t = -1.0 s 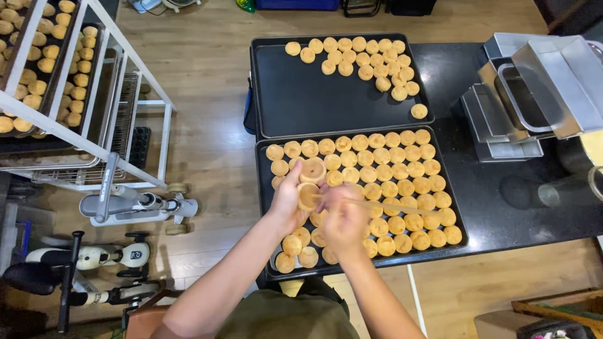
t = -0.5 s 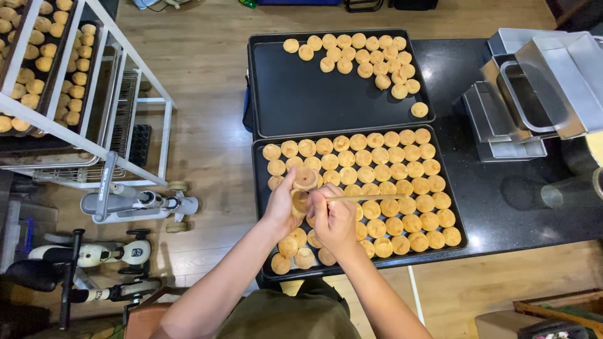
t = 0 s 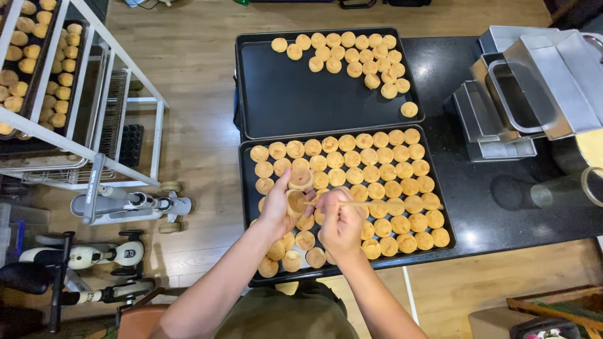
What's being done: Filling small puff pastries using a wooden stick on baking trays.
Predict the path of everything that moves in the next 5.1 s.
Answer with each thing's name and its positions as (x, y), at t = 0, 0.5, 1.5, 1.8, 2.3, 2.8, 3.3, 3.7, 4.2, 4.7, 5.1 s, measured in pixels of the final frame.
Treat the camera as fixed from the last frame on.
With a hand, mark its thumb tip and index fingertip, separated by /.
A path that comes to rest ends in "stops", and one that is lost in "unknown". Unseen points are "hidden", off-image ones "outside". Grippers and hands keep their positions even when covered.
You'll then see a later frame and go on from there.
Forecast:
thin wooden stick: (372, 204) (372, 190) (376, 179) (378, 188) (357, 194) (372, 168) (401, 122) (410, 124) (423, 112) (386, 134) (362, 150)
round golden puff pastry: (301, 179) (308, 176) (271, 155) stops
round golden puff pastry: (296, 202) (308, 201) (317, 189) (318, 184) (310, 190) (278, 183) hidden hidden hidden hidden hidden
round golden puff pastry: (316, 64) (316, 64) (316, 64) (316, 64) (316, 64) (316, 64) (318, 91) (320, 113) (323, 144) (304, 172) hidden
round golden puff pastry: (334, 65) (334, 65) (334, 65) (334, 65) (334, 65) (334, 65) (334, 65) (336, 64) (346, 95) (307, 134) hidden
left hand: (286, 168)/(309, 177) (294, 166)/(313, 173) (309, 171)/(319, 180) (308, 167)/(322, 176) (303, 175)/(308, 182) (289, 185)/(277, 175) (320, 88)/(309, 56) (332, 79)/(323, 65) (311, 103)/(334, 112) (290, 130)/(315, 137) (299, 140)/(312, 139)
right hand: (326, 196)/(320, 211) (326, 188)/(320, 198) (334, 175)/(325, 185) (339, 177)/(328, 185) (327, 183)/(320, 192) (337, 165)/(330, 177) (374, 115)/(363, 125) (385, 118)/(375, 128) (382, 95)/(370, 107) (341, 123)/(330, 137) (312, 144)/(309, 153)

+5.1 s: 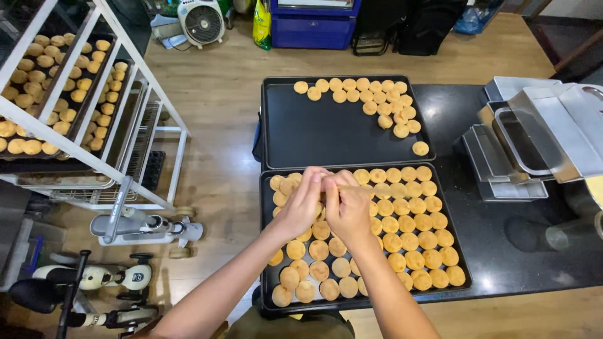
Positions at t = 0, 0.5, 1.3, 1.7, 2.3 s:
thin wooden stick: (377, 189) (377, 206) (377, 231) (382, 231) (388, 231)
round golden puff pastry: hidden hidden (322, 218) (320, 225) (309, 224)
round golden puff pastry: hidden hidden (327, 193) (323, 202) (298, 208)
left hand: (314, 175)/(327, 173) (320, 187)/(331, 191) (307, 183)/(329, 187) (304, 191)/(316, 193) (313, 222)/(304, 215)
right hand: (328, 180)/(324, 189) (329, 189)/(327, 199) (334, 213)/(330, 219) (339, 219)/(333, 230) (350, 223)/(341, 234)

